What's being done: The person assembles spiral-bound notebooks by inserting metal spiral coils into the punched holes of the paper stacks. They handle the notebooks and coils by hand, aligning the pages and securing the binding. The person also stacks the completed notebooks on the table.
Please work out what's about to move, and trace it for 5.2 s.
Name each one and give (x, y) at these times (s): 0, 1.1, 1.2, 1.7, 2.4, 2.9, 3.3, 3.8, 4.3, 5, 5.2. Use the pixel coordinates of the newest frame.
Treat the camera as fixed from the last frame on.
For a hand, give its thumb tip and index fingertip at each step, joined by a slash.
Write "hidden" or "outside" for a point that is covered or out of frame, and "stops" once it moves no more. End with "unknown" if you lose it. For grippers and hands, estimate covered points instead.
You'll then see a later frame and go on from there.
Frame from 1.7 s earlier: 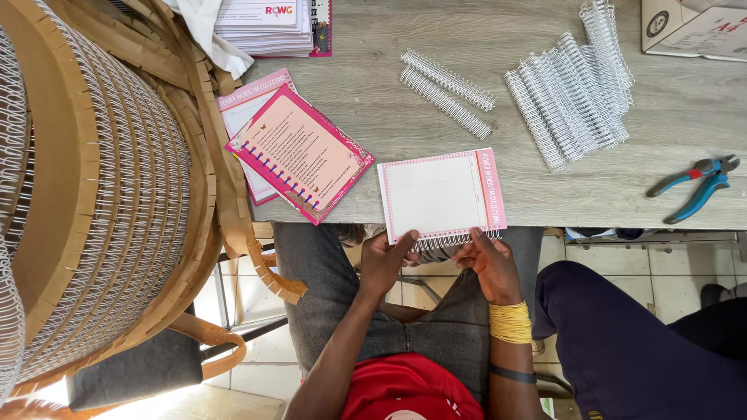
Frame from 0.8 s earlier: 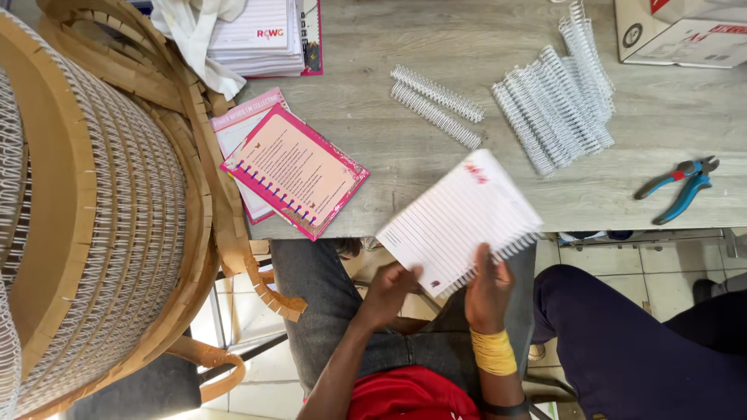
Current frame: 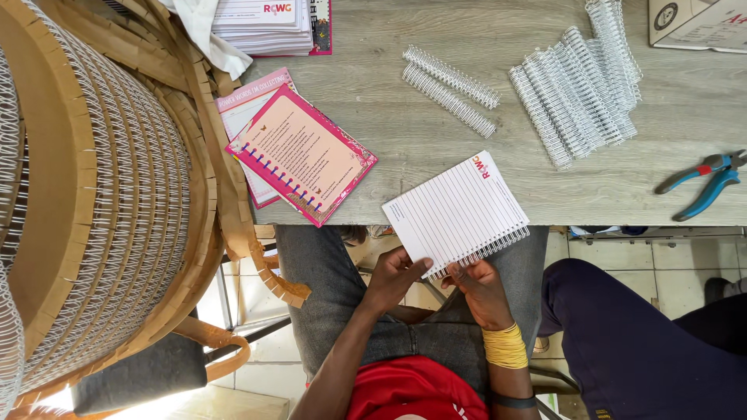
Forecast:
pink-bordered page stack with wire coil: (455, 215) (547, 187) (510, 188) (439, 205) (472, 208) stops
pair of pink printed notebook covers: (301, 154) (301, 154) (301, 154) (301, 154) (430, 188) (459, 227) (460, 227) (497, 173) (490, 172) (494, 170) (513, 168)
left hand: (436, 267)/(431, 271) (417, 274)/(421, 280) (395, 257)/(400, 255) (305, 209)/(272, 203) (414, 276)/(410, 276) (391, 247)/(405, 256) (397, 249)/(402, 254) (429, 187)/(441, 177) (404, 183)/(400, 198) (443, 200)/(441, 190) (459, 186)/(456, 164)
right hand: (455, 274)/(453, 269) (538, 247)/(529, 291) (529, 253)/(529, 220) (449, 248)/(448, 218) (443, 259)/(436, 259) (477, 264)/(475, 230) (494, 247)/(494, 226) (512, 197)/(515, 172) (548, 204)/(542, 189) (515, 200)/(517, 185) (521, 193)/(526, 173)

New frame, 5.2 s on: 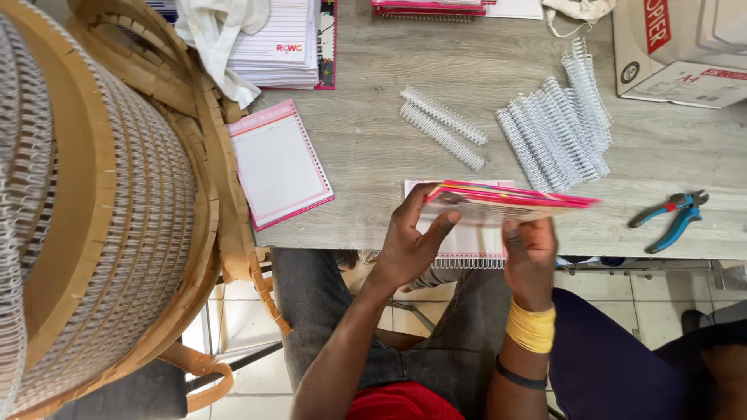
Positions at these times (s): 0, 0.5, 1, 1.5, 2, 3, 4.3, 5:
pink-bordered page stack with wire coil: (462, 237) (462, 237) (465, 223) (409, 239) (422, 227) (420, 225) (421, 233) (459, 250)
pair of pink printed notebook covers: (504, 202) (521, 216) (607, 277) (550, 248) (530, 261) (517, 258) (502, 258) (416, 213)
left hand: (456, 217)/(453, 196) (428, 238)/(407, 237) (436, 261)/(434, 279) (426, 297)/(433, 292) (452, 287)/(449, 287) (446, 282)/(448, 288) (444, 285)/(447, 273) (449, 314)/(437, 277)
right hand: (511, 225)/(515, 206) (505, 251)/(517, 237) (566, 304)/(586, 267) (544, 300)/(556, 269) (536, 306)/(542, 287) (529, 299)/(531, 282) (516, 295)/(507, 275) (479, 284)/(479, 269)

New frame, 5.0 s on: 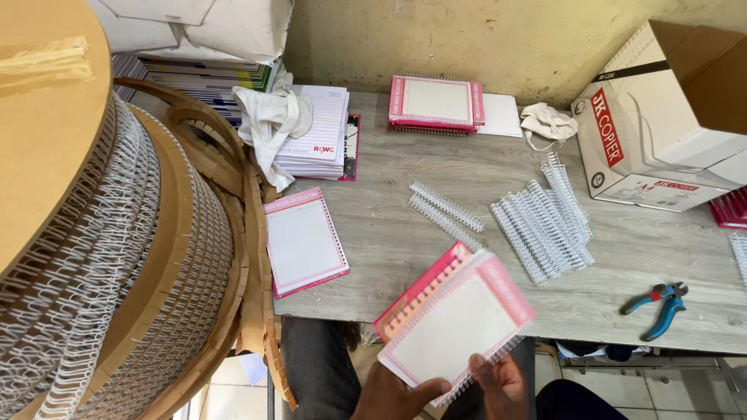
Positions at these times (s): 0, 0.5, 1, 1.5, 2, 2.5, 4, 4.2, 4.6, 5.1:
pink-bordered page stack with wire coil: (458, 329) (425, 335) (425, 334) (427, 333) (508, 108) (430, 96) stops
pair of pink printed notebook covers: (418, 293) (414, 292) (415, 289) (417, 289) (426, 106) (427, 112) hidden hidden hidden hidden
left hand: (450, 393)/(438, 356) (412, 403)/(402, 366) (407, 389)/(389, 352) (410, 380)/(398, 360) (398, 367)/(405, 373) (408, 366)/(411, 367) (329, 284)/(319, 266) (327, 285)/(318, 264) (320, 278)/(314, 262) (323, 278)/(315, 262)
right hand: (479, 368)/(479, 354) (432, 378)/(431, 385) (467, 368)/(467, 369) (457, 364)/(454, 351) (522, 172)/(520, 174) (433, 119)/(422, 123) (366, 282)/(356, 273) (370, 274)/(355, 268) (364, 284)/(353, 268) (352, 286)/(348, 274)

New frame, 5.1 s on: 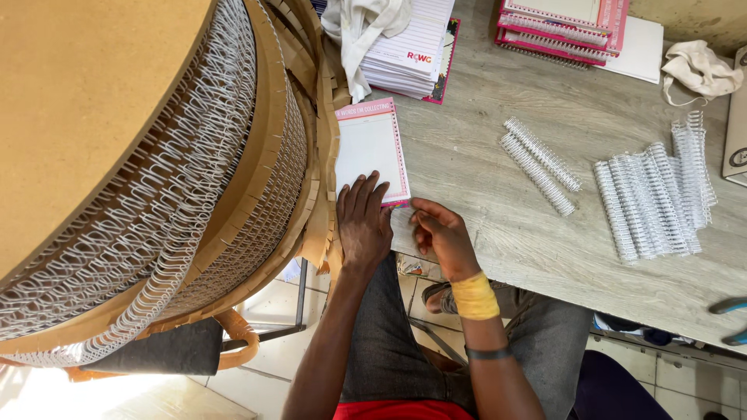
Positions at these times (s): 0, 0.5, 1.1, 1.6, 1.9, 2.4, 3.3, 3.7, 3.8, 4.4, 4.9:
pink-bordered punched page stack: (371, 153) (371, 153) (373, 152) (452, 166) (543, 269) (476, 276) (527, 254) (524, 256) (523, 257) (515, 261) (483, 266)
left hand: (395, 209)/(389, 190) (396, 207)/(389, 190) (383, 199)/(385, 182) (393, 215)/(392, 208) (463, 294)/(466, 289) (406, 314)/(424, 302) (483, 251)/(479, 247) (494, 255)/(493, 241) (493, 255)/(493, 241) (469, 265)/(473, 261) (437, 296)/(438, 304)
right hand: (420, 222)/(415, 208) (413, 219)/(408, 201) (416, 227)/(413, 202) (465, 320)/(443, 304) (535, 330)/(474, 313) (483, 308)/(481, 296) (568, 287)/(565, 273) (554, 291)/(554, 281) (554, 290)/(552, 282) (562, 283)/(557, 263) (564, 200)/(561, 190)

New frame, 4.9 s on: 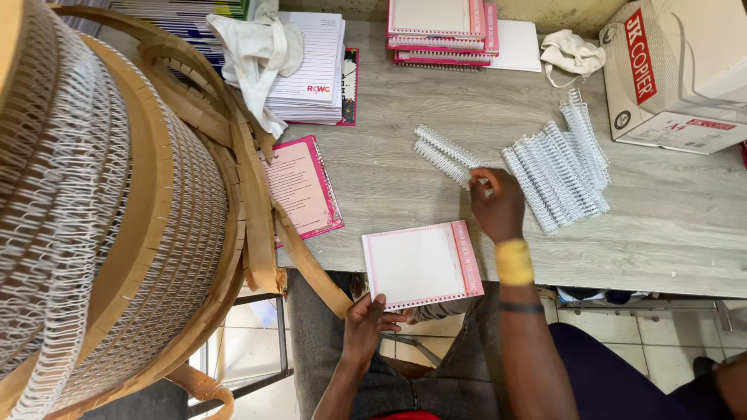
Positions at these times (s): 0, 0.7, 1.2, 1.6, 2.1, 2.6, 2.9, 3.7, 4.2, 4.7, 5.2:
pink-bordered punched page stack: (421, 265) (424, 264) (424, 263) (425, 263) (425, 263) (426, 263) (425, 263) (424, 263) (428, 262) (436, 256) (435, 256)
white wire binding coil: (451, 148) (500, 60) (449, 158) (445, 156) (455, 147) (475, 128) stops
white wire binding coil: (446, 167) (446, 167) (446, 167) (446, 167) (446, 167) (436, 161) (463, 103) (412, 145) (390, 168) (449, 304) (454, 312)
white wire binding coil: hidden hidden hidden hidden hidden hidden (459, 97) (422, 126) (422, 132) stops
left hand: (385, 303)/(389, 311) (388, 299)/(391, 314) (387, 301)/(397, 305) (388, 301)/(393, 310) (388, 300)/(395, 307) (387, 300)/(398, 303) (387, 300)/(395, 308) (387, 301)/(393, 309) (392, 298)/(399, 310) (400, 292)/(398, 299) (399, 292)/(403, 300)
right hand: (473, 188)/(469, 180) (499, 98)/(508, 87) (498, 134)/(496, 129) (457, 164)/(464, 168) (468, 157)/(473, 151) (438, 179)/(455, 166) (459, 141)/(465, 131) (462, 152)/(462, 150) (406, 202)/(427, 203) (426, 327)/(424, 336) (424, 327)/(432, 341)

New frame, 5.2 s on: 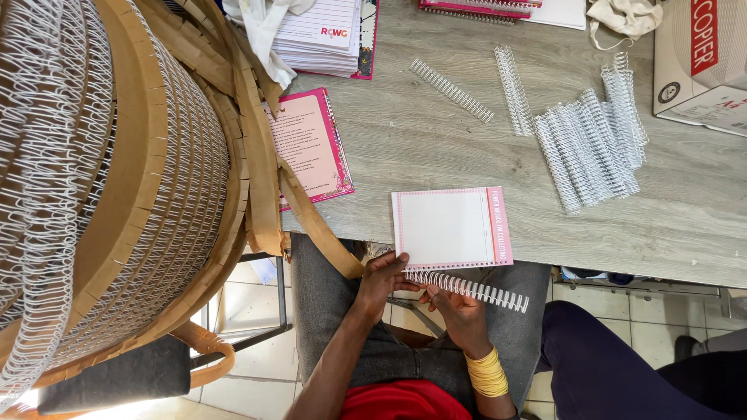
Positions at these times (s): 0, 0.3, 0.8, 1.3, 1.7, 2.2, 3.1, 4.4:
white wire binding coil: (467, 288) (461, 284) (458, 287) (458, 283) (459, 283) (463, 277) (454, 272) (464, 275)
left hand: (410, 263)/(414, 272) (410, 263)/(399, 279) (408, 262)/(416, 268) (409, 263)/(411, 270) (423, 279)/(422, 270) (424, 276)/(421, 273) (421, 272)/(420, 280) (426, 274)/(424, 282)
right hand: (434, 300)/(441, 315) (428, 300)/(433, 313) (427, 299)/(443, 315) (430, 294)/(425, 294) (431, 290)/(427, 290) (433, 281)/(429, 294) (478, 268)/(477, 278) (511, 269)/(505, 279)

